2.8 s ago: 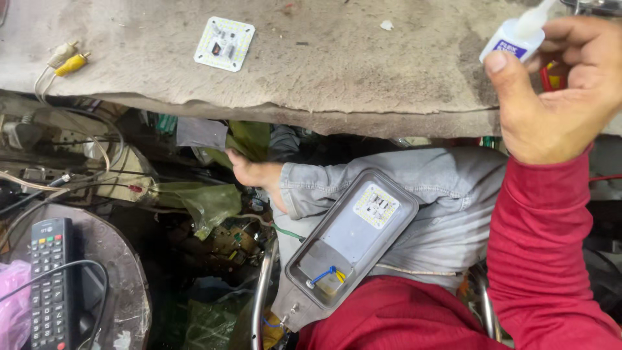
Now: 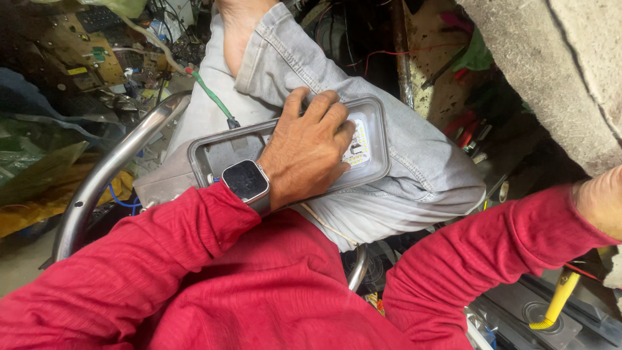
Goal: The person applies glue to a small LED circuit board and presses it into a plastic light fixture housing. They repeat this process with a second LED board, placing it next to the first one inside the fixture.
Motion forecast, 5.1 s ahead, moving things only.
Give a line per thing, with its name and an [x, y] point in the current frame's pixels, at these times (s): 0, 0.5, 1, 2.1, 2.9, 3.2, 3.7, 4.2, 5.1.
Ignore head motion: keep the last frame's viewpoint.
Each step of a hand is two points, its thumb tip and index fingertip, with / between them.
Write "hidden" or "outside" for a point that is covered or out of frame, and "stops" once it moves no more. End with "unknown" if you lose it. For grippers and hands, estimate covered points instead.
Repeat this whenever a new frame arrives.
small white glue bottle: hidden hidden [604, 212] [446, 179] [440, 179] [432, 176] [421, 169] [411, 164] [404, 154]

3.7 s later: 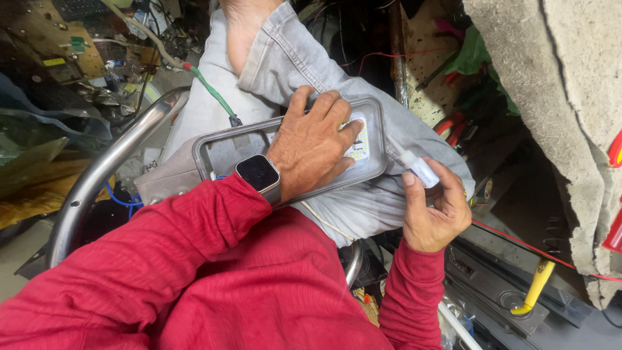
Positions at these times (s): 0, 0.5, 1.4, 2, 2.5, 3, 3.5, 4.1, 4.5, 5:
small white glue bottle: [420, 169] [411, 164] [404, 155] stops
right hand: [408, 175]/[429, 162] [399, 170]/[426, 157] [393, 160]/[416, 147] [393, 159]/[413, 148] stops

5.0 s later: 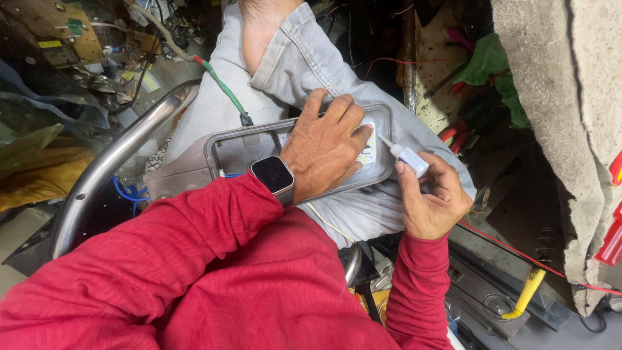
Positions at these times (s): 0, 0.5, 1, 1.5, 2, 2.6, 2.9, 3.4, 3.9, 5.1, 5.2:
small white glue bottle: [410, 160] [443, 181] [446, 177] outside outside outside outside hidden hidden outside outside
left hand: [359, 168]/[366, 127] [358, 169]/[371, 125] [426, 189]/[431, 147] outside outside outside outside outside outside outside outside
right hand: [401, 164]/[419, 156] [449, 192]/[457, 175] [431, 189]/[443, 170] [608, 204]/outside [602, 160]/outside outside [614, 125]/outside [609, 107]/outside outside outside outside

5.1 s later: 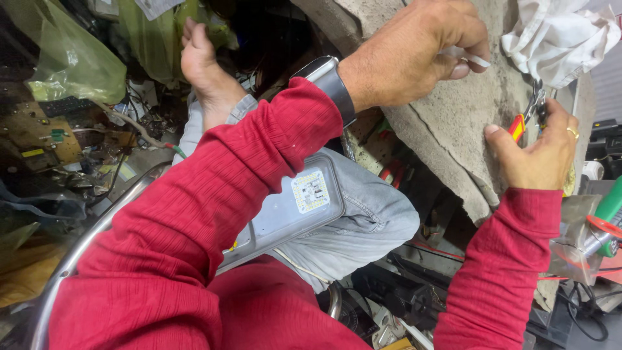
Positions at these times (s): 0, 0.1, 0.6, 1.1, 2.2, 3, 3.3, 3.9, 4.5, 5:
small white glue bottle: [453, 52] [454, 52] [512, 119] [374, 229] [383, 222] [381, 217] [374, 215] [358, 210] [357, 207] [356, 204]
red and yellow cutting pliers: [528, 112] [523, 117] [458, 138] stops
left hand: [462, 69]/[473, 61] [462, 69]/[475, 61] [513, 146]/[504, 111] [379, 240]/[381, 193] [316, 217]/[311, 183] [317, 212]/[310, 180] stops
right hand: [492, 134]/[542, 107] [493, 134]/[533, 110] [482, 199]/[516, 172] [379, 242]/[380, 212] [386, 230]/[393, 214] [385, 225]/[391, 208] [374, 220]/[382, 206] [353, 215]/[366, 202] [351, 211]/[365, 199] [349, 208]/[363, 196]

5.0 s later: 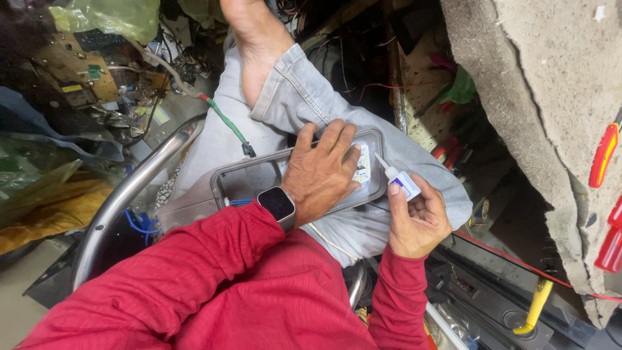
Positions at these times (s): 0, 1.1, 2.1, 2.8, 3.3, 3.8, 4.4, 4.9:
small white glue bottle: [402, 185] [403, 196] [402, 198] [402, 196] [401, 194] [395, 190] [376, 186] [384, 183]
square white LED circuit board: [361, 165] [361, 165] [358, 167] [356, 170] [356, 168] [347, 147] [337, 119] [336, 120]
left hand: [357, 188]/[354, 146] [356, 188]/[355, 146] [350, 190]/[351, 148] [353, 188]/[353, 154] [352, 179]/[351, 155] [348, 165]/[343, 136] [337, 139]/[330, 110] [339, 138]/[330, 109]
right hand: [394, 188]/[412, 176] [396, 199]/[414, 188] [394, 201]/[410, 189] [394, 198]/[410, 187] [394, 197]/[411, 186] [389, 195]/[406, 183] [367, 187]/[383, 174] [374, 185]/[390, 172]

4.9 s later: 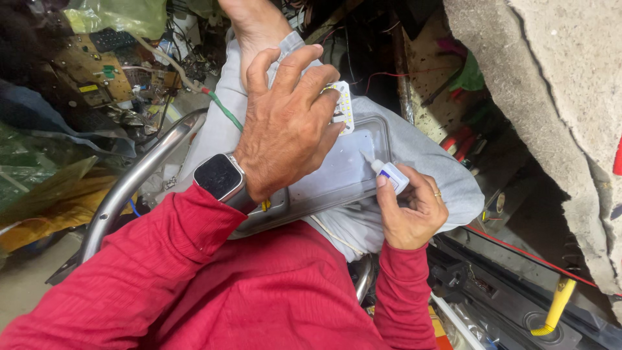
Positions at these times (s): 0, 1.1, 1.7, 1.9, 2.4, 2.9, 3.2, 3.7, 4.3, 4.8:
small white glue bottle: [391, 176] [382, 193] [367, 186] [378, 200] [363, 177] [390, 173] [377, 176] [386, 197] [375, 200] [393, 196]
square white LED circuit board: [337, 108] [340, 111] [340, 110] [340, 111] [340, 111] [341, 112] [344, 113] [347, 113] [348, 114] [352, 116]
left hand: [341, 128]/[331, 96] [342, 130]/[329, 105] [337, 130]/[329, 105] [338, 129]/[328, 106] [339, 130]/[329, 104] [344, 130]/[329, 106] [346, 132]/[333, 107] [344, 131]/[332, 109] [348, 133]/[337, 109] [352, 136]/[338, 113]
right hand: [379, 177]/[397, 164] [374, 194]/[392, 182] [361, 189]/[377, 174] [368, 200]/[385, 187] [354, 179]/[371, 165] [378, 171]/[396, 161] [370, 177]/[388, 164] [377, 196]/[394, 185] [370, 200]/[388, 188] [386, 196]/[405, 184]

